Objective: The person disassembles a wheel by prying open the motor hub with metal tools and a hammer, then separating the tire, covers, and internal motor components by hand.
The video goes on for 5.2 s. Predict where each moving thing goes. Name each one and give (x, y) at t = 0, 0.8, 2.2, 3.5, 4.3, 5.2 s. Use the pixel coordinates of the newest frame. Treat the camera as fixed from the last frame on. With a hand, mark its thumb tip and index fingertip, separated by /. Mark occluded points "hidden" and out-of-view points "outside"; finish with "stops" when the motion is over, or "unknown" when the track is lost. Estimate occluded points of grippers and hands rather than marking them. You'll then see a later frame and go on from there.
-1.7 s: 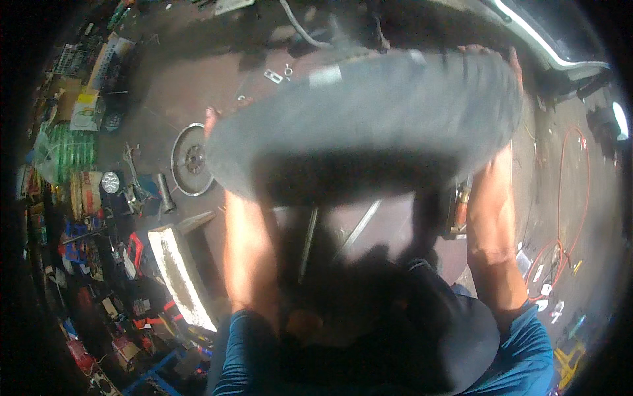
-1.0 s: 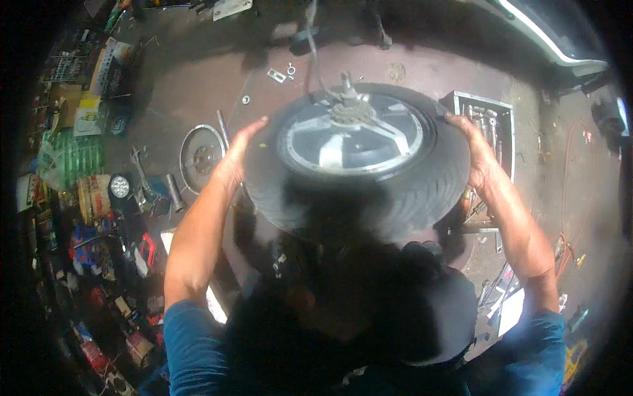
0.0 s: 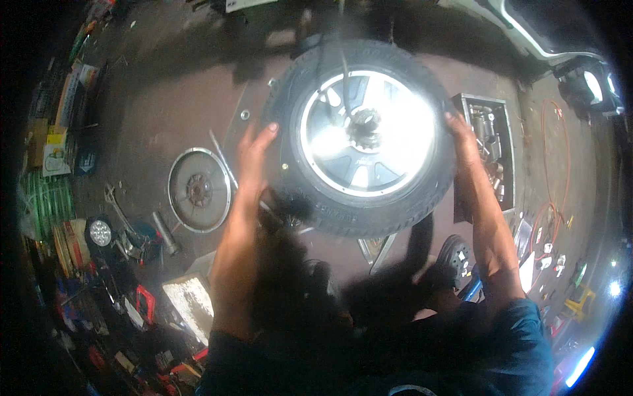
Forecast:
hub motor stator with cover, axle and cable: (367, 133) (364, 131) (347, 124) (360, 124) (356, 134) (364, 131)
left hand: (272, 126)/(255, 120) (247, 125)/(259, 115) (256, 140)/(255, 137) (270, 132)/(265, 134) (267, 146)/(264, 135) (274, 140)/(264, 135)
right hand: (449, 115)/(454, 117) (467, 105)/(459, 100) (429, 91)/(436, 87) (441, 100)/(442, 93) (438, 108)/(438, 100) (439, 109)/(445, 109)

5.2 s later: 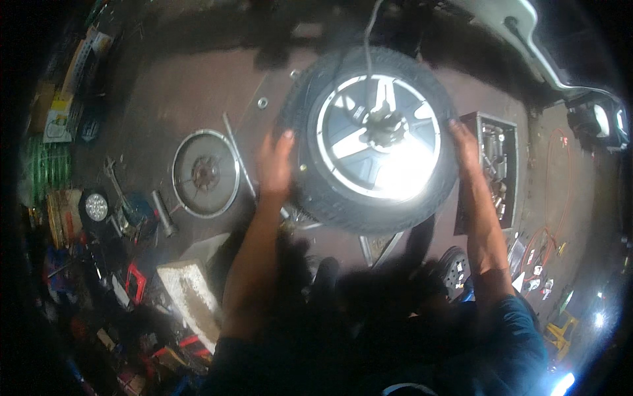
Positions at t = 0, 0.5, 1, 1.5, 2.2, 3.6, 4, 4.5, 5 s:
black tire with metal rim: (370, 141) (378, 131) (360, 140) (355, 140) (362, 142) (372, 133) (324, 148) (335, 150) (347, 148)
hub motor stator with cover, axle and cable: (379, 136) (387, 133) (375, 127) (371, 129) (479, 104) (477, 120) (452, 128) (442, 131) (442, 125)
left hand: (291, 134)/(278, 128) (274, 128)/(264, 120) (293, 150)/(273, 141) (301, 146)/(275, 138) (307, 148)/(280, 136) (317, 151)/(308, 149) (286, 125)/(215, 126) (323, 153)/(212, 97) (344, 127)/(248, 63)
right hand: (452, 124)/(455, 124) (476, 118)/(476, 114) (471, 117)/(467, 110) (363, 68)/(369, 86) (516, 84)/(495, 92) (514, 64)/(500, 75) (482, 73)/(476, 90) (462, 76)/(456, 99) (463, 75)/(455, 85)

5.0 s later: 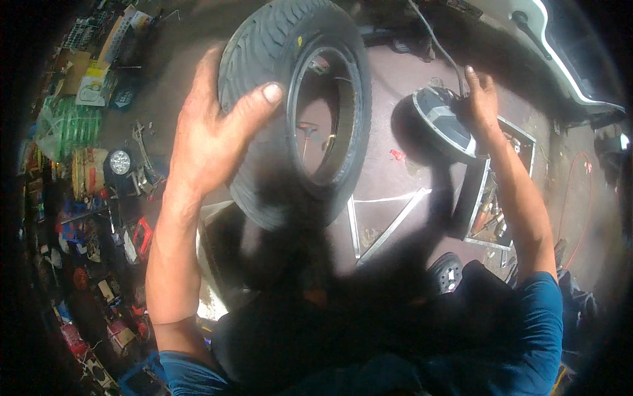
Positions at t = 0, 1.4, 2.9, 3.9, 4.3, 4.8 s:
black tire with metal rim: (299, 114) (417, 54) outside (429, 383) (422, 370) (422, 368)
left hand: (281, 92)/(232, 50) (310, 78)/(260, 22) outside/(502, 375) (404, 376)/(406, 363) (389, 365)/(386, 349) (342, 384)/(342, 370)
right hand: (470, 71)/(464, 83) (475, 208)/(472, 200) outside outside outside outside

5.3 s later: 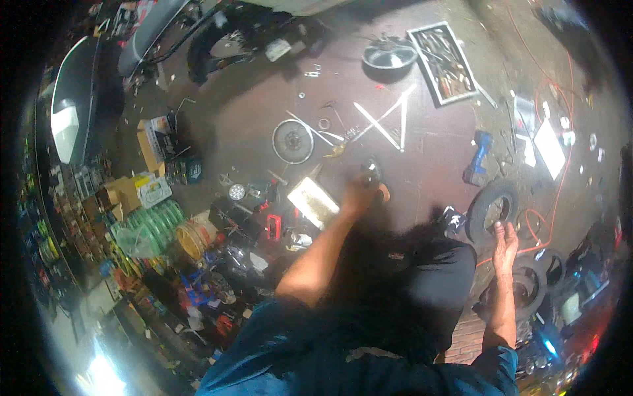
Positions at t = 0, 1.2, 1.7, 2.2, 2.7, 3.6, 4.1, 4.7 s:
hub motor stator with cover, axle and cable: (389, 57) (389, 57) (383, 59) (346, 101) (333, 97) (328, 88) (327, 80) (335, 73)
left hand: (381, 187)/(373, 177) (314, 185)/(309, 182) (311, 185)/(307, 179) (345, 123)/(339, 111) (334, 122)/(336, 118) (329, 102)/(328, 103) (324, 94)/(323, 91) (325, 62)/(322, 61)
right hand: (498, 224)/(504, 222) (389, 35)/(397, 17) (375, 37)/(377, 30) (330, 68)/(326, 70) (330, 68)/(329, 74) (314, 23)/(310, 27) (320, 23)/(325, 19) (337, 33)/(343, 25)

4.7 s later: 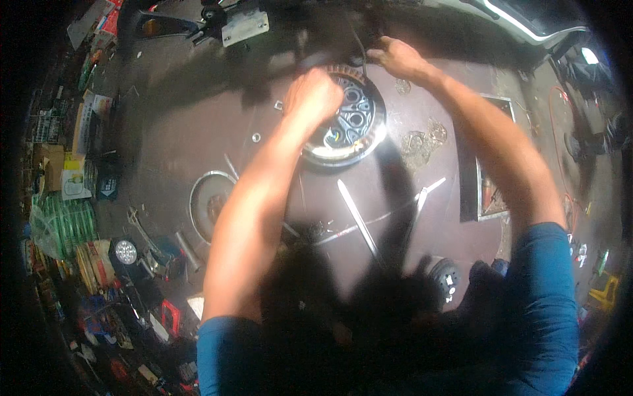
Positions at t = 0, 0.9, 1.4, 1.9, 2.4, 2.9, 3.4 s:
hub motor stator with cover, axle and cable: (339, 117) (335, 116) (326, 112) (344, 110) (355, 107) (355, 122) (352, 120)
left hand: (332, 89)/(325, 87) (318, 82)/(311, 79) (383, 88)/(355, 58) (408, 119)/(388, 90) (198, 229)/(197, 228) (200, 221)/(208, 223) (221, 208)/(215, 202)
right hand: (369, 51)/(380, 46) (400, 122)/(400, 119) (366, 104)/(365, 67) (393, 116)/(393, 93) (390, 95)/(385, 91) (381, 128)/(377, 124) (384, 115)/(384, 112)

